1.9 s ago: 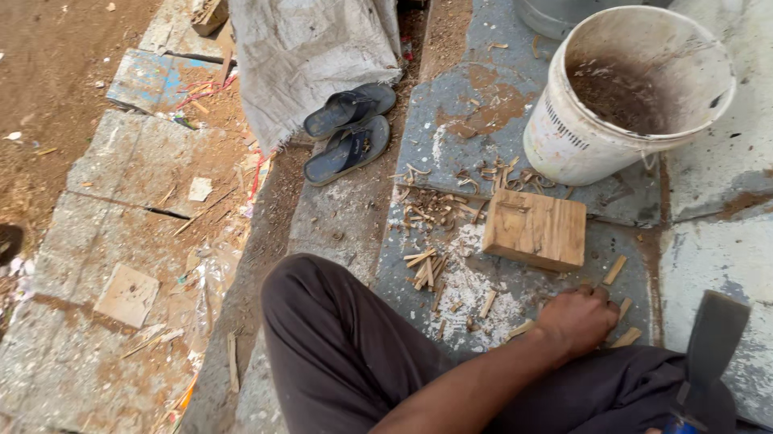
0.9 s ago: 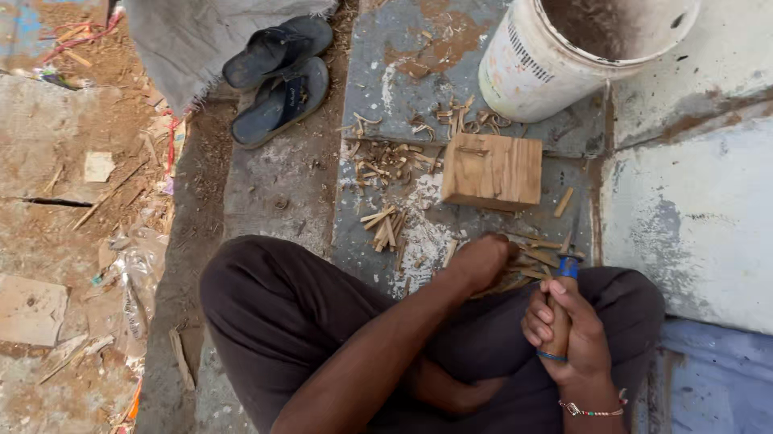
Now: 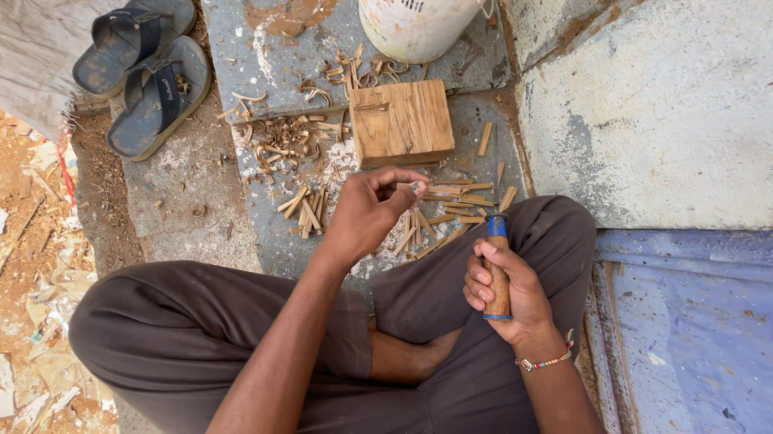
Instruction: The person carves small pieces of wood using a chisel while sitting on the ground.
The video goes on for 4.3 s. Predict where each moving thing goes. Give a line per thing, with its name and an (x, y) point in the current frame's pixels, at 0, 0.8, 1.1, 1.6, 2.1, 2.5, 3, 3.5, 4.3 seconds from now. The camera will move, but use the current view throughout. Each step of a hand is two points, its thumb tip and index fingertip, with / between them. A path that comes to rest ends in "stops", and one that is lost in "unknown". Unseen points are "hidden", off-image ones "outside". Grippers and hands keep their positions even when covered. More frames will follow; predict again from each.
wide chisel with wooden handle and blue collar: (498, 225) (488, 223) (489, 223) (488, 227) (472, 253) (421, 273) (407, 250) (401, 251) (402, 203)
small thin wooden stick: (408, 187) (363, 151) (364, 151) (379, 139) (373, 133) (376, 133) (377, 138) (371, 136) (371, 136)
left hand: (419, 192)/(424, 186) (361, 161)/(354, 161) (357, 160)/(353, 155) (372, 150)/(364, 147) (389, 124)/(371, 144) (386, 140)/(370, 144) (389, 138)/(363, 146) (386, 230)/(382, 195) (384, 199)/(381, 167)
right hand: (492, 249)/(481, 254) (484, 249)/(473, 255) (485, 249)/(473, 253) (483, 253)/(471, 259) (456, 311)/(453, 273) (433, 321)/(437, 280) (422, 288)/(421, 257) (417, 285)/(410, 259) (419, 239)/(414, 217)

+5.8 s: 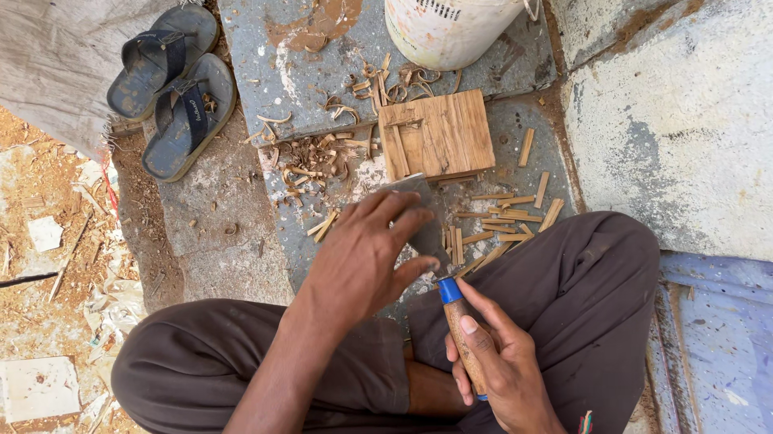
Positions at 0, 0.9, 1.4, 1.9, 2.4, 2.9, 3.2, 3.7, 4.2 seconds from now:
wide chisel with wooden handle and blue collar: (443, 274) (429, 215) (505, 273) (452, 281) (449, 269) (443, 274) (438, 257) (439, 254) (428, 252)
left hand: (425, 260)/(417, 215) (423, 223)/(418, 192) (401, 166)/(392, 167) (394, 154)/(389, 171) (394, 155)/(384, 151) (422, 279)/(429, 230) (413, 265)/(420, 220) (417, 270)/(420, 219) (396, 264)/(421, 216)
right hand: (465, 320)/(454, 278) (449, 251)/(440, 222) (523, 322)/(519, 281) (477, 334)/(469, 289) (471, 317)/(462, 280) (468, 313)/(455, 281) (460, 295)/(448, 267) (462, 297)/(448, 263) (450, 292)/(436, 264)

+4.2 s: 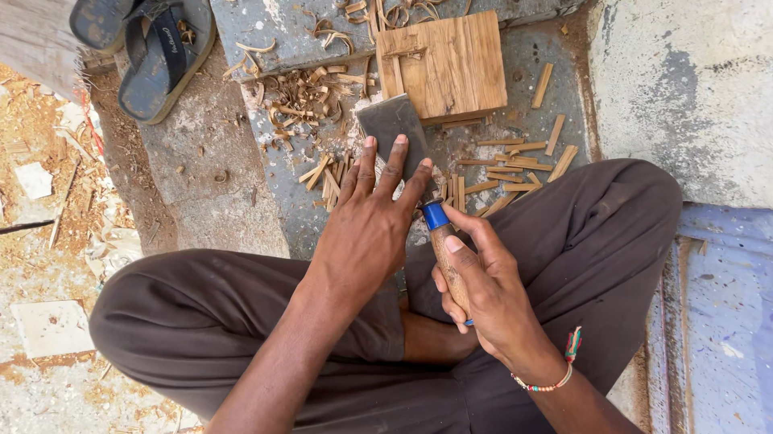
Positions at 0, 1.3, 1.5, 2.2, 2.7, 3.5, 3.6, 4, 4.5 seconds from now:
wide chisel with wooden handle and blue collar: (429, 199) (641, 251) (634, 246) (627, 243) stops
small thin wooden stick: (397, 77) (339, 117) hidden hidden hidden hidden hidden hidden hidden
small flat wooden stick: hidden (470, 203) (470, 203) (470, 203) (470, 203) (470, 203) (470, 203) (470, 199) (493, 193)
left hand: (395, 212)/(422, 159) (341, 125)/(341, 105) (350, 152)/(357, 147) (448, 197)/(435, 171) (437, 210)/(444, 168) (462, 210)/(458, 172) (457, 206)/(456, 174) (460, 196)/(463, 173) (489, 167)/(496, 153)
right hand: (451, 241)/(437, 212) (660, 310)/(654, 266) (661, 300)/(648, 256) (656, 290)/(639, 254) (658, 285)/(635, 251) (659, 285)/(635, 252) (659, 285)/(635, 252) stops

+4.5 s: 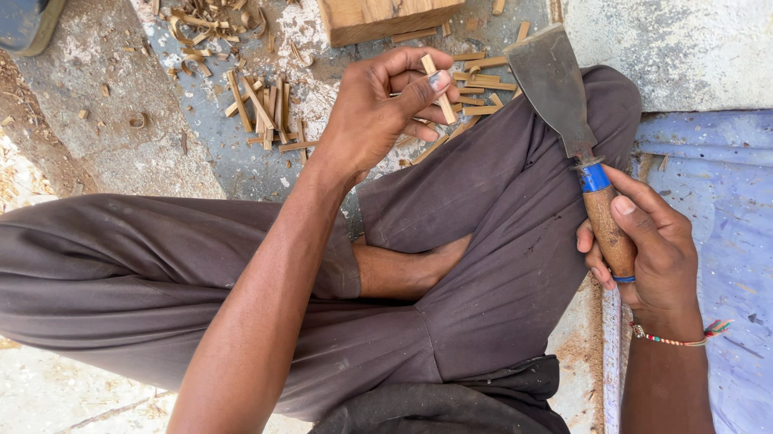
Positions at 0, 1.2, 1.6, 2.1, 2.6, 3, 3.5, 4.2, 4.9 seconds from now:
wide chisel with wooden handle and blue collar: (587, 159) (589, 158) (591, 157) (586, 157) (578, 160) (576, 159) (464, 145) (441, 151) (402, 147)
small flat wooden stick: (438, 89) (453, 82) (450, 74) outside outside outside outside outside outside
left hand: (442, 79)/(449, 63) (457, 103)/(471, 67) (460, 94)/(453, 51) outside outside outside outside outside outside
right hand: (622, 199)/(597, 170) (626, 196)/(598, 169) (627, 196)/(600, 168) (624, 197)/(599, 168) (616, 201)/(590, 173) (610, 199)/(585, 172) (481, 209)/(482, 157) (458, 214)/(462, 161) (427, 203)/(419, 156)

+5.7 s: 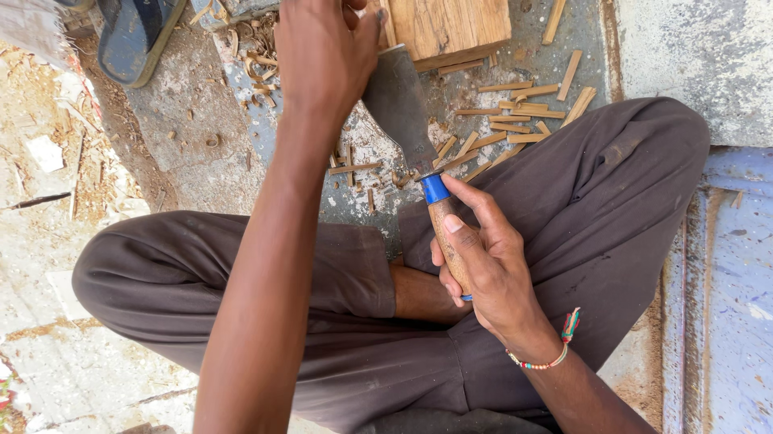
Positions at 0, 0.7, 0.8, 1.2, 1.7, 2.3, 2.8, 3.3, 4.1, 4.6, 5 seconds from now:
wide chisel with wooden handle and blue collar: (428, 171) (424, 157) (421, 114) (447, 161) (433, 167) (415, 98) (601, 155) (616, 160) (611, 157) (616, 156) (617, 157)
small flat wooden stick: (388, 24) (387, 5) (387, 5) (387, 5) (387, 5) (387, 5) (387, 5) outside outside (379, 7) (324, 1)
left hand: (374, 20)/(359, 12) (394, 166)/(418, 118) (387, 138)/(415, 86) (413, 171)/(435, 121) (407, 181)/(428, 133) (391, 114)/(412, 62) (400, 35)/(378, 15) (300, 48)/(287, 8) (346, 4)/outside (349, 3)/outside (298, 7)/(311, 5)
right hand: (450, 221)/(441, 180) (447, 199)/(439, 168) (443, 168)/(435, 139) (471, 213)/(462, 169) (462, 221)/(452, 182) (436, 138)/(428, 109) (614, 219)/(609, 168) (631, 221)/(624, 170) (625, 219)/(614, 170) (629, 217)/(619, 170) (629, 218)/(620, 168)

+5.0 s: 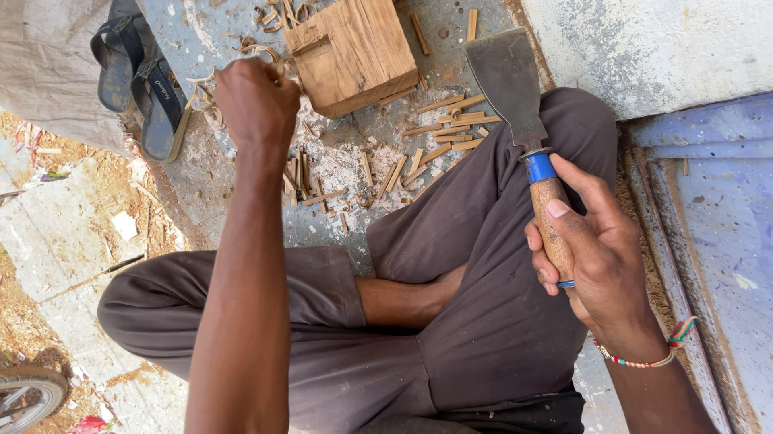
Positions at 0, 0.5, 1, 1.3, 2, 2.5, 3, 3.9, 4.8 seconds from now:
wide chisel with wooden handle and blue collar: (535, 149) (534, 150) (445, 178) (386, 189) (374, 185) (376, 184) (377, 185) (369, 187) (368, 142)
small flat wooden stick: (285, 72) (317, 78) (321, 72) (330, 77) (342, 80) (341, 81) (341, 82) hidden hidden
left hand: (270, 81)/(281, 76) (306, 57)/(305, 61) (316, 63)/(313, 69) (332, 64)/(329, 82) (339, 65)/(337, 79) (338, 67)/(337, 82) (336, 69)/(337, 83) (315, 81)/(301, 76) (357, 161)/(361, 130)
right hand: (553, 203)/(548, 159) (548, 206)/(550, 160) (470, 228)/(465, 185) (408, 231)/(403, 195) (395, 224)/(393, 189) (396, 221)/(394, 188) (397, 223)/(394, 189) (388, 224)/(384, 192) (392, 182)/(391, 160)

